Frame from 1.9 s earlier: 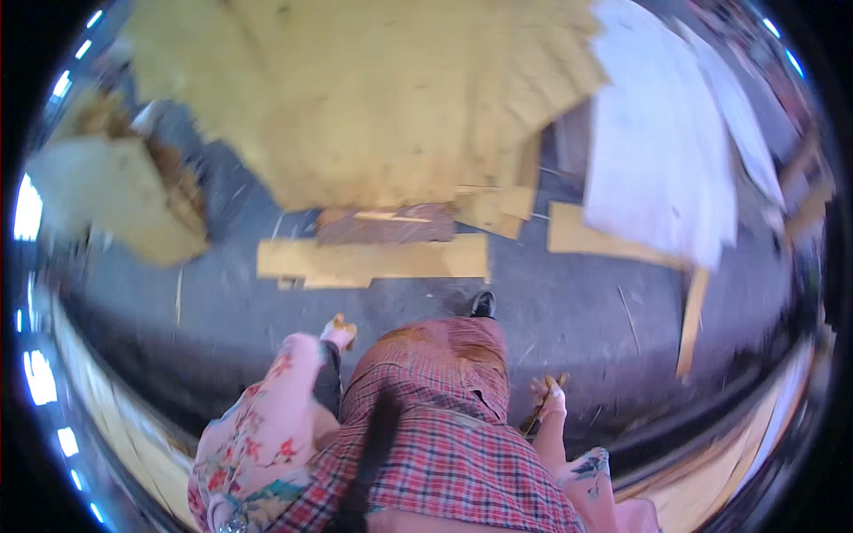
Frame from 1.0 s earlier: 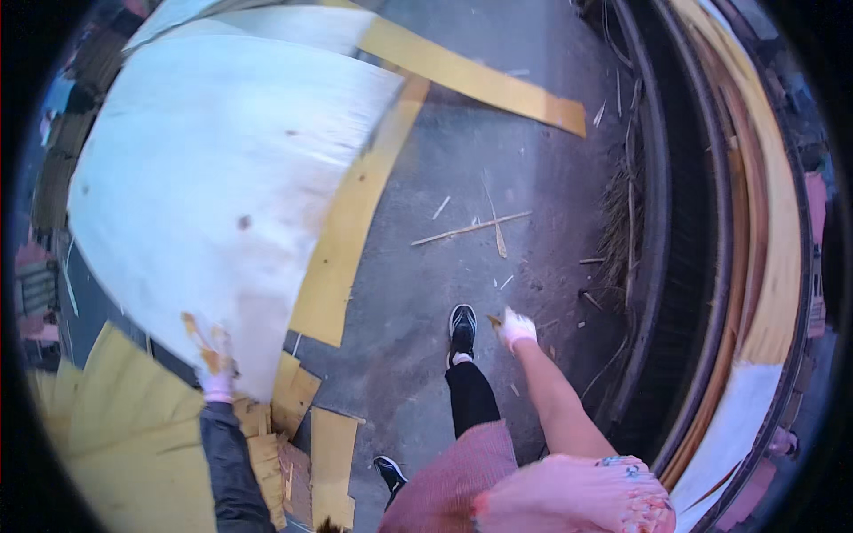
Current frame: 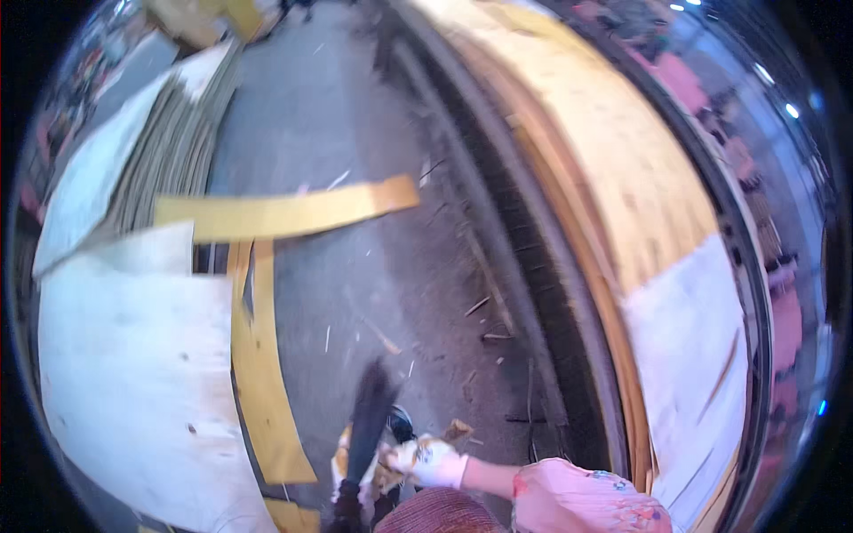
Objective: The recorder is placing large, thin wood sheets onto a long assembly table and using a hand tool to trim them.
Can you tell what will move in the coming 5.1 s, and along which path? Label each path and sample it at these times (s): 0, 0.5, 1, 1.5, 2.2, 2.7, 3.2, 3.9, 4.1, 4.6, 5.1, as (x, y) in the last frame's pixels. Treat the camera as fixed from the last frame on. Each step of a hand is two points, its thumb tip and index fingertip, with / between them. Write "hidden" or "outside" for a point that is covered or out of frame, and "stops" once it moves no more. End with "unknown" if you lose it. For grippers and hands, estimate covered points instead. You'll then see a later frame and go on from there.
hand trimming knife: (433, 444) outside outside (624, 514) outside outside outside outside outside outside outside
thin wood sliver: (437, 384) outside (677, 528) (688, 498) (681, 518) (681, 518) (681, 518) hidden hidden hidden hidden
left hand: (365, 445)/(369, 433) (631, 532)/(639, 496) (644, 519)/(661, 497) (662, 499)/(675, 482) (650, 459)/(656, 453) outside outside outside outside outside outside
right hand: (407, 470)/(397, 461) outside outside (624, 512)/(620, 515) outside outside outside outside outside outside outside

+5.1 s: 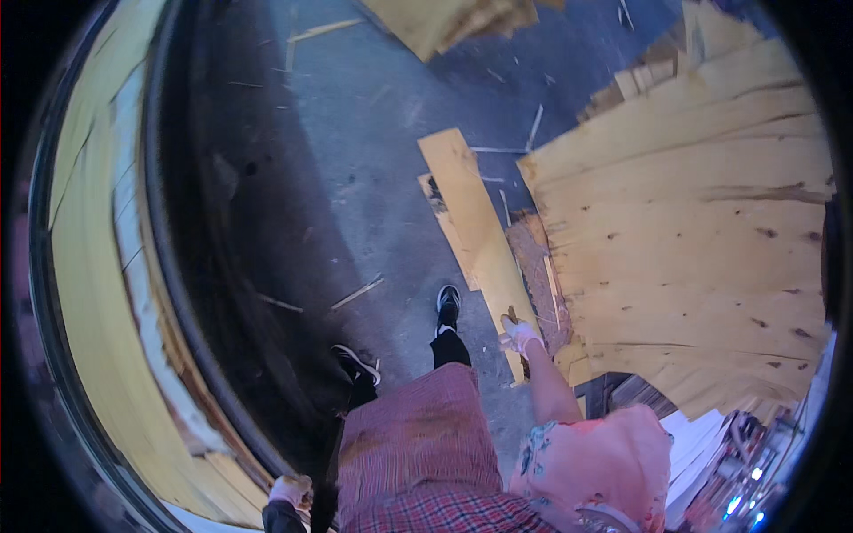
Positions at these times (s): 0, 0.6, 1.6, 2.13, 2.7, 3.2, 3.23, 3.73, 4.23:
hand trimming knife: (514, 333) (492, 231) (492, 242) (500, 259) (508, 279) (491, 297) (487, 303) (468, 215) (440, 143)
wide yellow veneer strip: (482, 243) (465, 214) (455, 220) (456, 229) (450, 243) (447, 241) (447, 241) (447, 241) (469, 256)
left hand: (307, 481)/(303, 485) (366, 394)/(367, 402) (373, 390)/(373, 395) (369, 390)/(369, 392) (356, 394)/(355, 395) (346, 381)/(345, 379) (343, 378)/(341, 376) (316, 352)/(305, 342) (327, 302)/(313, 304)
right hand: (501, 312)/(502, 322) (482, 222)/(496, 211) (488, 236)/(493, 238) (499, 249)/(506, 251) (496, 261)/(506, 262) (480, 287)/(481, 291) (475, 296)/(476, 299) (454, 206)/(457, 211) (426, 150)/(427, 144)

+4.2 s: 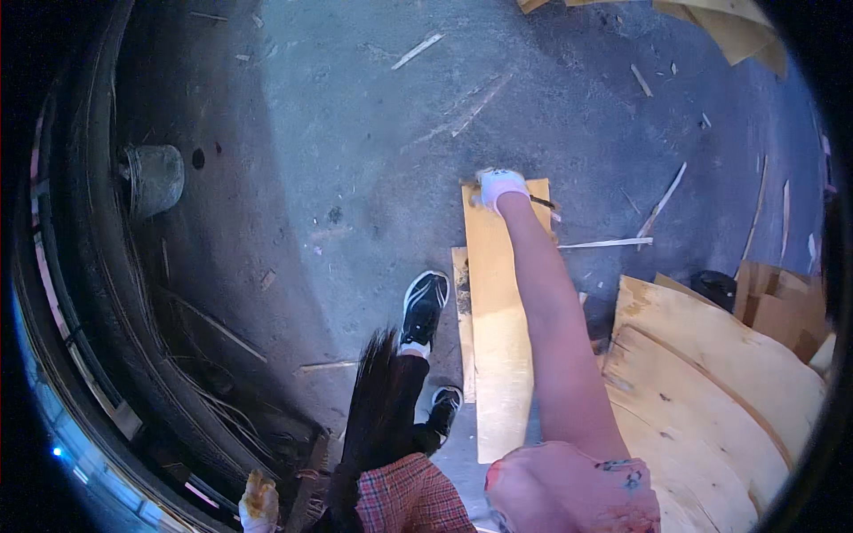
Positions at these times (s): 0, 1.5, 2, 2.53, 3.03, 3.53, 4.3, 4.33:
hand trimming knife: (513, 193) hidden outside (157, 521) (174, 510) (178, 517) (129, 485) (126, 481)
wide yellow veneer strip: (501, 306) (205, 474) (205, 409) (239, 467) (238, 457) (200, 435) (202, 449) (196, 444)

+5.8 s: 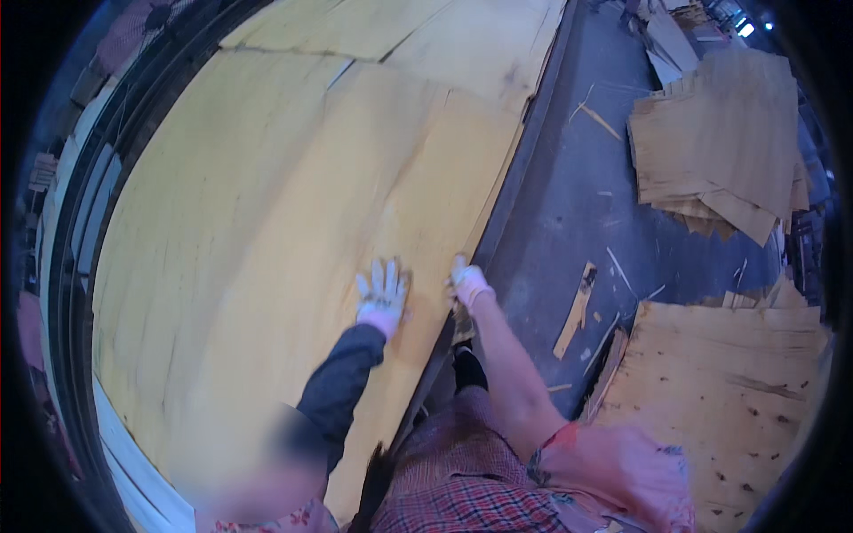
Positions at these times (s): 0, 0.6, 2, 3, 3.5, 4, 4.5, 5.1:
hand trimming knife: (461, 309) (434, 343) (532, 468) (531, 175) (522, 96) (478, 120) (456, 114) (407, 94)
wide yellow veneer strip: (420, 273) (362, 379) (382, 326) stops
long narrow veneer offcut: hidden hidden (508, 468) (535, 120) (510, 106) (456, 99) (475, 116) (423, 96)
left hand: (390, 319)/(384, 282) (327, 480)/(329, 456) (317, 469)/(318, 442) (510, 251)/(495, 251) (534, 236)/(526, 245) (486, 128)/(492, 139) (505, 107)/(509, 117) (441, 88)/(444, 94)
right hand: (436, 258)/(431, 280) (413, 312)/(415, 322) (534, 446)/(537, 443) (520, 140)/(504, 152) (515, 56)/(492, 67) (457, 106)/(455, 114) (442, 115)/(445, 127) (393, 90)/(391, 98)

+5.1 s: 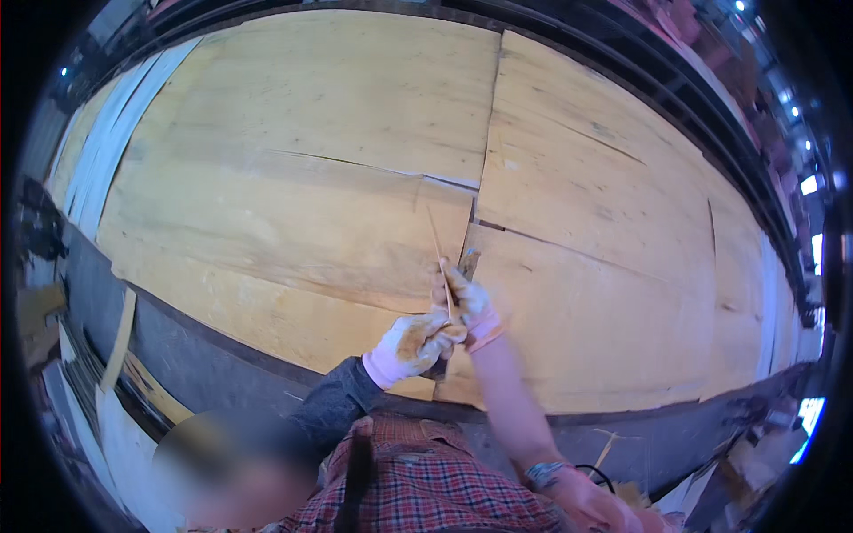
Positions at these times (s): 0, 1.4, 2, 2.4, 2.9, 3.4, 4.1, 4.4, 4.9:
hand trimming knife: (460, 286) (490, 179) (504, 256) (521, 390) (455, 439) (430, 396) (478, 318) (465, 338) (522, 319)
long narrow veneer offcut: (449, 309) (296, 266) (354, 256) (429, 411) (374, 430) (372, 392) (283, 394) (275, 384) (309, 365)
small veneer patch piece: (433, 233) (441, 189) stops
short veneer patch piece: hidden hidden hidden hidden hidden (407, 380) (450, 292) (444, 295) (450, 307)
left hand: (447, 333)/(450, 335) (409, 188)/(393, 166) (390, 275)/(401, 227) (424, 425)/(433, 421) (409, 398)/(419, 401) (408, 357)/(411, 360) (376, 308)/(367, 283) (387, 311)/(371, 282) (317, 314)/(324, 302)
right hand: (459, 270)/(450, 269) (500, 159)/(490, 158) (526, 226)/(504, 230) (498, 368)/(493, 368) (455, 409)/(455, 404) (421, 378)/(427, 370) (481, 307)/(470, 293) (436, 329)/(436, 325) (508, 282)/(500, 283)

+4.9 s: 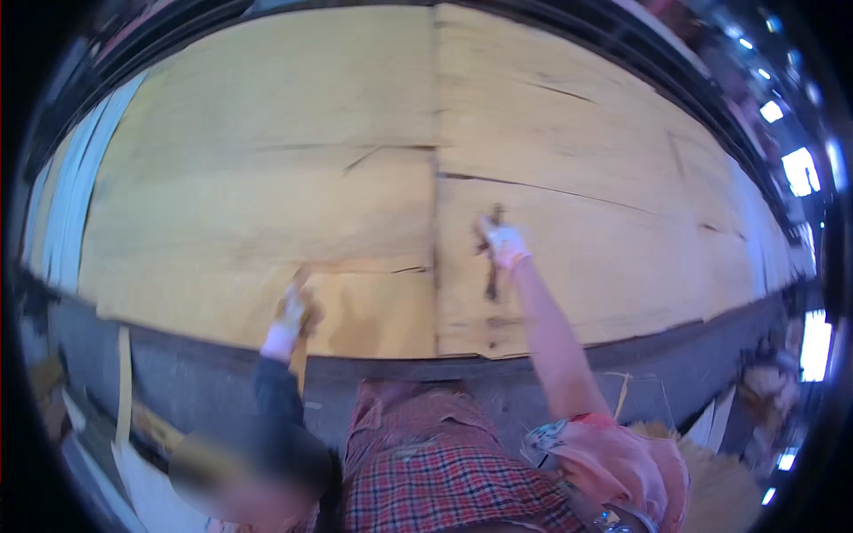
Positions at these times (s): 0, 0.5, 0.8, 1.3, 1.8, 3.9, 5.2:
hand trimming knife: (494, 253) (341, 388) (328, 370) (502, 427) (623, 455) (672, 280) hidden
long narrow veneer offcut: (300, 349) (337, 409) (321, 408) (453, 397) (639, 426) (674, 362) (608, 419)
left hand: (295, 293)/(300, 283) (296, 356)/(309, 338) (333, 417)/(308, 384) (438, 425)/(423, 415) (612, 438)/(630, 414) (674, 335)/(688, 320) (624, 409)/(607, 419)
right hand: (471, 221)/(464, 225) (352, 408)/(349, 390) (322, 391)/(325, 372) (492, 431)/(508, 404) (641, 429)/(638, 421) (677, 254)/(677, 258) (706, 233)/(691, 230)

